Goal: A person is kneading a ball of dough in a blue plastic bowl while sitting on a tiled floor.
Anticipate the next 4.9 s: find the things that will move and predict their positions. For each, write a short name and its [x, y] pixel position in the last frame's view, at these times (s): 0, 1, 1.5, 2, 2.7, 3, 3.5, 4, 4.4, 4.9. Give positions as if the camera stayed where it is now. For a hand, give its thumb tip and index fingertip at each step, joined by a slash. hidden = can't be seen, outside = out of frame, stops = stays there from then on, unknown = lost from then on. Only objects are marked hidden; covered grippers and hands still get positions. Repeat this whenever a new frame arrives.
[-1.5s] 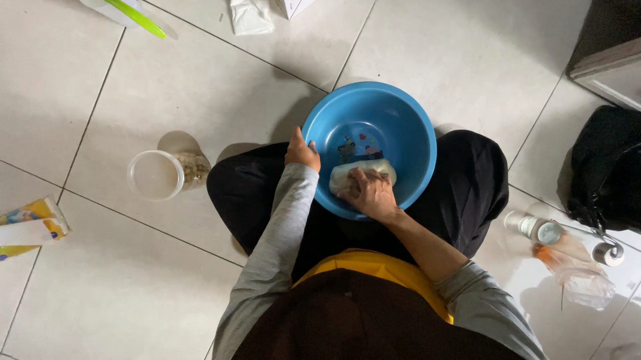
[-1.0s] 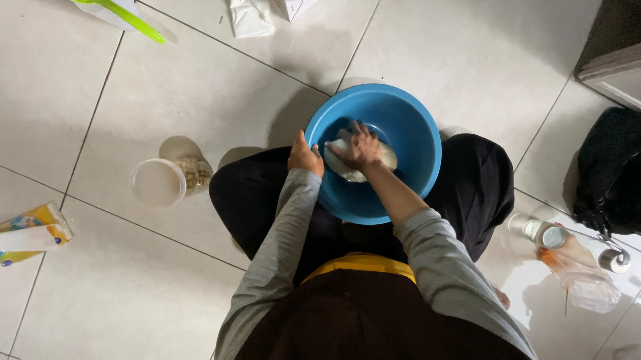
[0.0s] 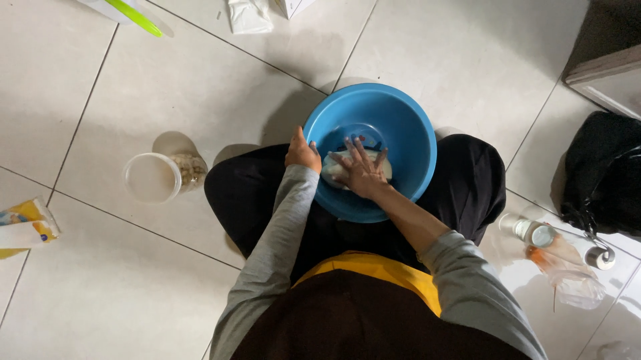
ball of white dough: [357, 168] [371, 157] [364, 140] [346, 145] [350, 148] [349, 164] [361, 153] [348, 161] [365, 170] [355, 148]
right hand: [336, 175]/[333, 153] [380, 166]/[397, 147] [388, 172]/[397, 180] [319, 151]/[324, 137] [322, 129]/[341, 116] [325, 183]/[331, 170] [359, 132]/[372, 126] [317, 173]/[320, 165] [364, 182]/[377, 162] [323, 135]/[340, 130]

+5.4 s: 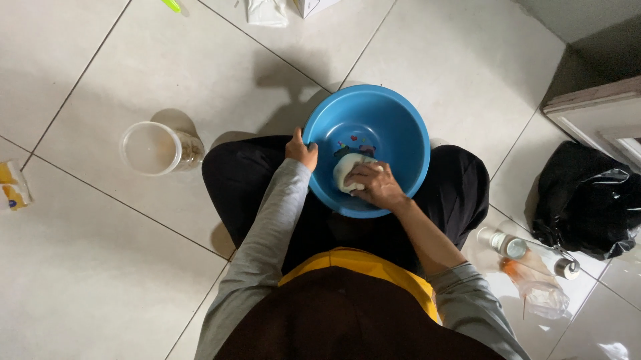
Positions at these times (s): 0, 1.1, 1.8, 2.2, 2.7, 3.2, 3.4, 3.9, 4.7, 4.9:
ball of white dough: [356, 174] [378, 162] [361, 137] [352, 139] [339, 154] [353, 169] [363, 150] [342, 156] [376, 132] [359, 147]
left hand: [311, 144]/[302, 131] [308, 137]/[292, 122] [309, 141]/[300, 128] [312, 143]/[301, 127] [316, 136]/[301, 127] [322, 138]/[308, 132] [320, 137]/[304, 129] stops
right hand: [350, 195]/[348, 185] [386, 156]/[402, 154] [353, 176]/[349, 172] [370, 110]/[372, 118] [326, 132]/[333, 135] [358, 181]/[365, 161] [370, 129]/[394, 116] [326, 171]/[323, 151] [379, 140]/[400, 141] [359, 170]/[363, 164]

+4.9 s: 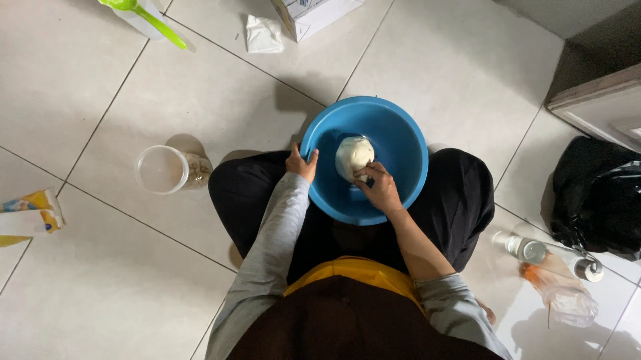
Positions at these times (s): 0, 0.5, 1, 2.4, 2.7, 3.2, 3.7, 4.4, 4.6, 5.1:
ball of white dough: [355, 159] [361, 166] [354, 183] [362, 191] [375, 167] [360, 165] [369, 157] [351, 159] [357, 172] [371, 168]
left hand: [319, 151]/[303, 146] [319, 150]/[301, 144] [317, 153]/[299, 146] [315, 156]/[305, 145] [314, 157]/[307, 147] [321, 147]/[309, 143] [320, 145]/[308, 129] [318, 147]/[306, 133] stops
right hand: [356, 182]/[359, 175] [386, 127]/[386, 130] [334, 201]/[337, 181] [358, 188]/[366, 178] [401, 164]/[405, 165] [355, 193]/[345, 186] [365, 158]/[380, 148] [323, 172]/[328, 166] [336, 188]/[338, 185] [362, 151]/[375, 135]

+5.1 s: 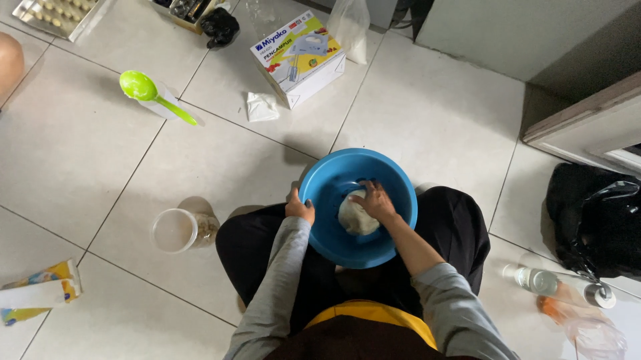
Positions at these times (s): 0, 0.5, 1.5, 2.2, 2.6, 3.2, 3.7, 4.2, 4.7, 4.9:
ball of white dough: [359, 213] [347, 222] [345, 214] [363, 217] [343, 201] [335, 212] [348, 231] [335, 210] [339, 229] [345, 222]
left hand: [308, 199]/[295, 188] [307, 200]/[294, 189] [307, 205]/[295, 194] [308, 207]/[295, 196] [302, 206]/[291, 196] [299, 208]/[292, 200] stops
right hand: [348, 198]/[359, 182] [321, 238]/[321, 219] [320, 198]/[331, 189] [374, 208]/[379, 203] [335, 237]/[327, 226] [314, 185]/[326, 186] [348, 242]/[360, 233] [319, 198]/[327, 187] [336, 225]/[344, 208] [343, 206]/[352, 195]

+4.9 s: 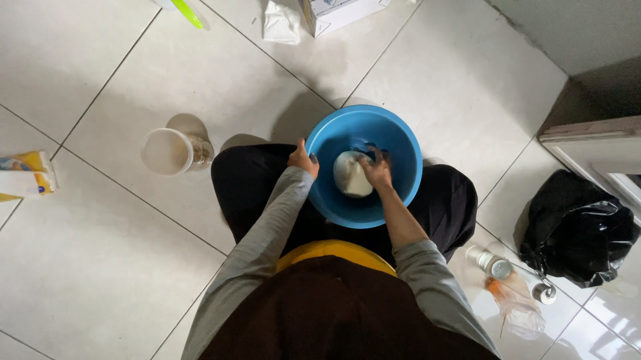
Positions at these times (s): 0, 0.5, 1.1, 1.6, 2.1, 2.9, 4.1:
ball of white dough: [354, 174] [346, 184] [371, 154] [356, 159] [341, 180] [343, 178] [355, 169]
right hand: [357, 157]/[368, 147] [336, 189]/[342, 166] [348, 178]/[353, 166] [372, 133]/[373, 147] [323, 187]/[331, 184] [318, 183]/[322, 166] [370, 160]/[375, 156]

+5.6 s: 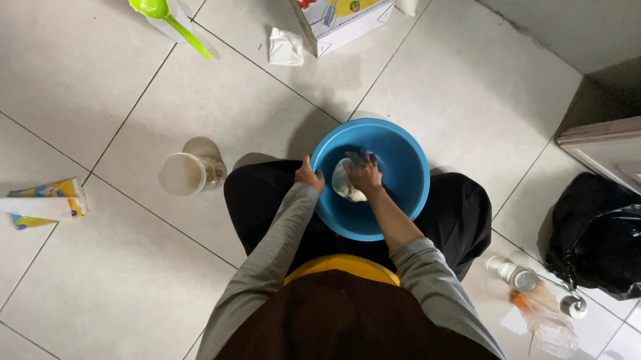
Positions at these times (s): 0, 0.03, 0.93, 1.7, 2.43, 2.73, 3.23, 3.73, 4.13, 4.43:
ball of white dough: [352, 179] [352, 181] [359, 185] [350, 198] [375, 173] [356, 174] [353, 178] [339, 185] [360, 185] [378, 154]
right hand: [341, 164]/[348, 153] [338, 169]/[343, 156] [358, 165]/[368, 160] [347, 205]/[353, 181] [389, 172]/[393, 164] [339, 200]/[343, 182] [363, 179]/[383, 161] [330, 187]/[345, 164] [377, 174]/[363, 177] [358, 170]/[375, 153]

